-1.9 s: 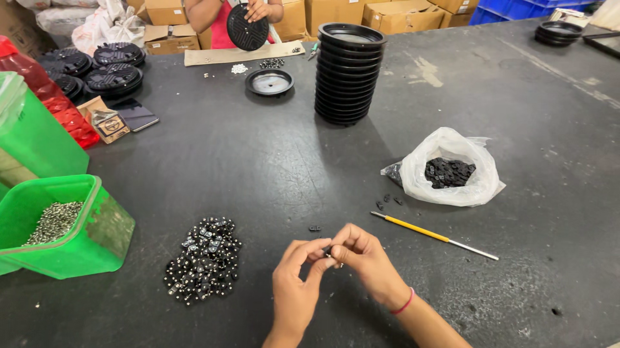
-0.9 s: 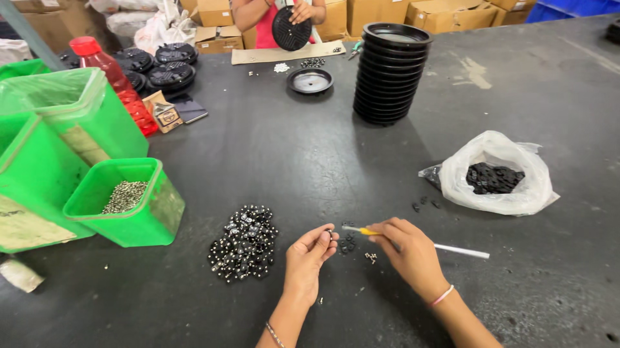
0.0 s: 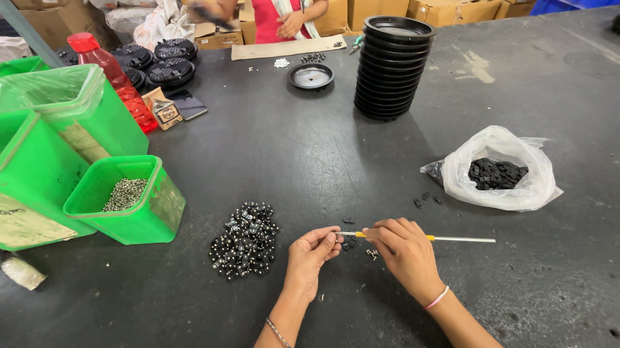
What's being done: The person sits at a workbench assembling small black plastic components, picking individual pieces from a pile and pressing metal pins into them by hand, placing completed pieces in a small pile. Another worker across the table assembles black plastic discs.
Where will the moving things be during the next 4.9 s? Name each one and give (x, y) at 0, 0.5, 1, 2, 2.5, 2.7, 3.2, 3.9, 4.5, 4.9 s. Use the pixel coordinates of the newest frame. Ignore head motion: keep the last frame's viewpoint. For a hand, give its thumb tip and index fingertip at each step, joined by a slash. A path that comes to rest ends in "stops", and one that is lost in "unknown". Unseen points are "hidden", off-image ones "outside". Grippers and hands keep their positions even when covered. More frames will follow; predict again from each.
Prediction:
yellow-handled metal screwdriver: (415, 237) (416, 233) (411, 234) (416, 238) (420, 244) (418, 244) (416, 244) (482, 245) (469, 238) (469, 238)
small black plastic piece: (334, 234) (339, 236) (334, 237) (338, 241) (341, 245) (342, 245) (341, 239) hidden hidden hidden
left hand: (333, 235)/(338, 228) (338, 237)/(341, 232) (330, 234)/(335, 229) (334, 236)/(338, 232) (337, 240)/(341, 236) (340, 241)/(344, 236) (328, 232)/(329, 227) (276, 218)/(252, 201) (319, 225)/(321, 200) (334, 242)/(352, 217)
right hand: (370, 241)/(367, 232) (375, 242)/(366, 229) (367, 244)/(363, 234) (373, 247)/(367, 239) (377, 252)/(368, 243) (375, 253)/(367, 243) (378, 243)/(374, 236) (416, 223)/(419, 215) (389, 227)/(386, 218) (383, 229)/(378, 222)

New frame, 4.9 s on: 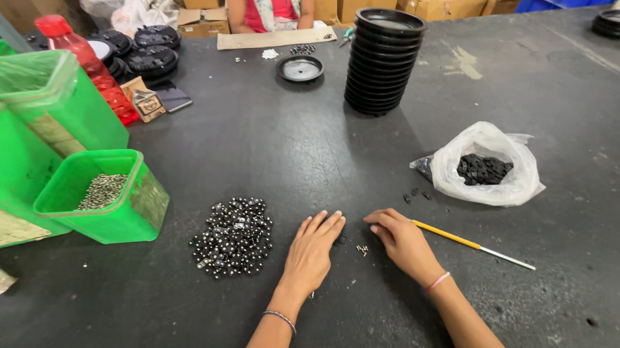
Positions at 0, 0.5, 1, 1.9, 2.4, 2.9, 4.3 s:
small black plastic piece: hidden (321, 228) (328, 233) (347, 237) (351, 240) (332, 232) (344, 242)
left hand: (323, 243)/(342, 218) (315, 231)/(319, 221) (320, 227)/(329, 221) (343, 240)/(330, 218) (347, 245)/(340, 222) (328, 233)/(330, 230) (340, 247)/(339, 243)
right hand: (374, 229)/(369, 222) (370, 249)/(367, 243) (365, 233)/(364, 227) (355, 241)/(354, 237) (359, 242)/(356, 237) (360, 241)/(355, 230) (352, 245)/(350, 242)

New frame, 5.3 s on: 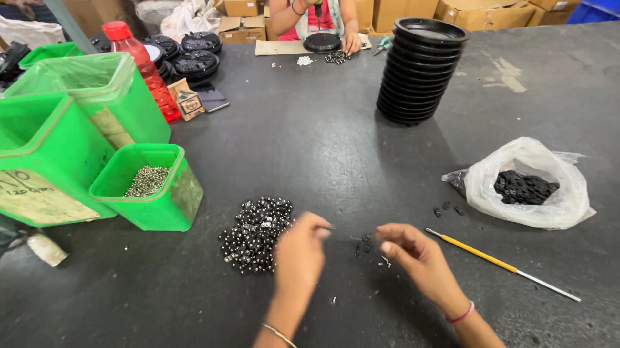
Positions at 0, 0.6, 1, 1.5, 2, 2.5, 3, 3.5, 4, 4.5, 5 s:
small black plastic piece: hidden hidden (353, 234) (363, 235) (373, 242) (377, 244) (377, 243) (359, 234) (364, 234) (365, 236) (372, 239)
left hand: (321, 231)/(322, 226) (348, 245)/(339, 236) (355, 241)/(350, 239) (360, 240)/(357, 233) (367, 244)/(367, 236) (373, 248)/(374, 243) (374, 249)/(375, 241) (357, 239)/(357, 234) (362, 240)/(364, 233) (362, 240)/(363, 234) (370, 246)/(370, 242)
right hand: (388, 248)/(381, 235) (392, 248)/(389, 242) (396, 265)/(390, 253) (394, 258)/(391, 252) (383, 247)/(384, 240) (385, 248)/(386, 243) (385, 248)/(381, 242) (388, 263)/(382, 255) (384, 254)/(381, 246) (380, 244)/(380, 237) (381, 242)/(378, 237)

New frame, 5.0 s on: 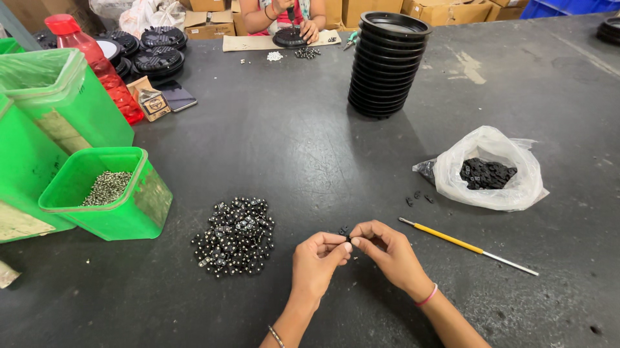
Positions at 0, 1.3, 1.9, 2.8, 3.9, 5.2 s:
small black plastic piece: hidden (345, 232) (334, 234) (349, 239) (335, 232) (355, 240)
left hand: (347, 247)/(347, 242) (336, 248)/(342, 234) (327, 237)/(327, 230) (346, 244)/(346, 238) (336, 236)/(334, 234) (352, 248)/(352, 243)
right hand: (358, 242)/(355, 237) (375, 226)/(372, 219) (370, 255)/(366, 250) (354, 243)/(358, 236) (360, 262)/(355, 254) (362, 243)/(361, 239)

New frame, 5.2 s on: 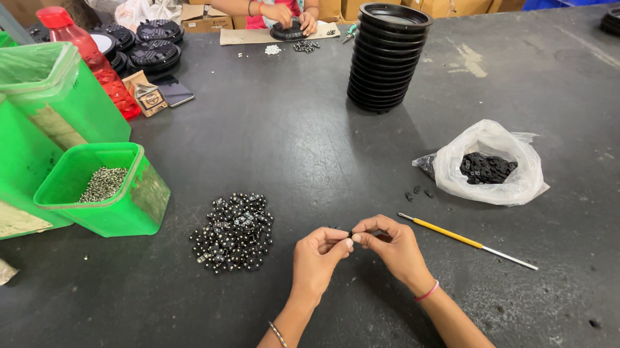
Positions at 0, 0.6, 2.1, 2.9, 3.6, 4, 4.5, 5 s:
handful of black plastic pieces: hidden hidden (486, 166) (495, 154) (425, 162) (375, 209) (363, 207) (372, 215)
left hand: (348, 242)/(348, 237) (351, 244)/(351, 239) (324, 224)/(326, 216) (321, 207)/(325, 202) (333, 218)/(338, 211) (327, 212)/(332, 202) (323, 210)/(329, 201) (274, 191)/(277, 180)
right hand: (358, 238)/(357, 233) (365, 240)/(363, 238) (484, 141)/(498, 152) (476, 141)/(486, 137) (416, 145)/(419, 172) (380, 171)/(379, 197) (350, 217)/(356, 189) (371, 209)/(367, 199)

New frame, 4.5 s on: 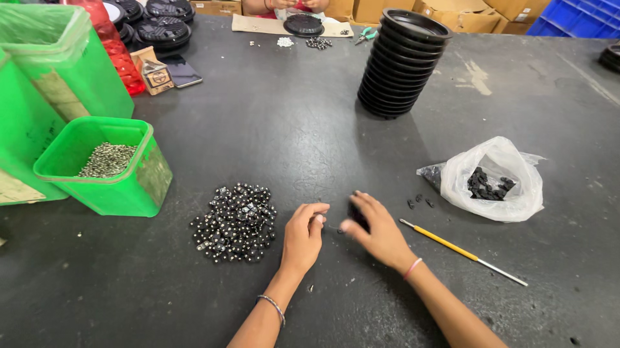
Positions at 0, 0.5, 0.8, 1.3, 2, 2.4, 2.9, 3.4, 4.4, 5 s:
handful of black plastic pieces: (359, 217) (369, 226) (376, 234) (376, 234) (376, 234) (376, 234) (376, 234) (376, 234) (363, 216) (361, 217)
handful of small metal pins: hidden hidden hidden (132, 164) (84, 145) (291, 211) (335, 249) (343, 248) stops
left hand: (319, 216)/(326, 207) (273, 195)/(277, 184) (136, 129)/(132, 123) (157, 147)/(146, 145) (113, 111)/(124, 107) (294, 209)/(304, 209) (332, 253)/(346, 247) (341, 238)/(327, 213) (373, 269)/(344, 226) (372, 268)/(343, 224)
right hand: (345, 225)/(354, 197) (367, 220)/(364, 209) (401, 198)/(403, 199) (405, 217)/(404, 206) (432, 215)/(433, 207) (430, 222)/(431, 215) (423, 218)/(425, 213) (392, 220)/(394, 202) (355, 221)/(347, 208) (354, 224)/(348, 206)

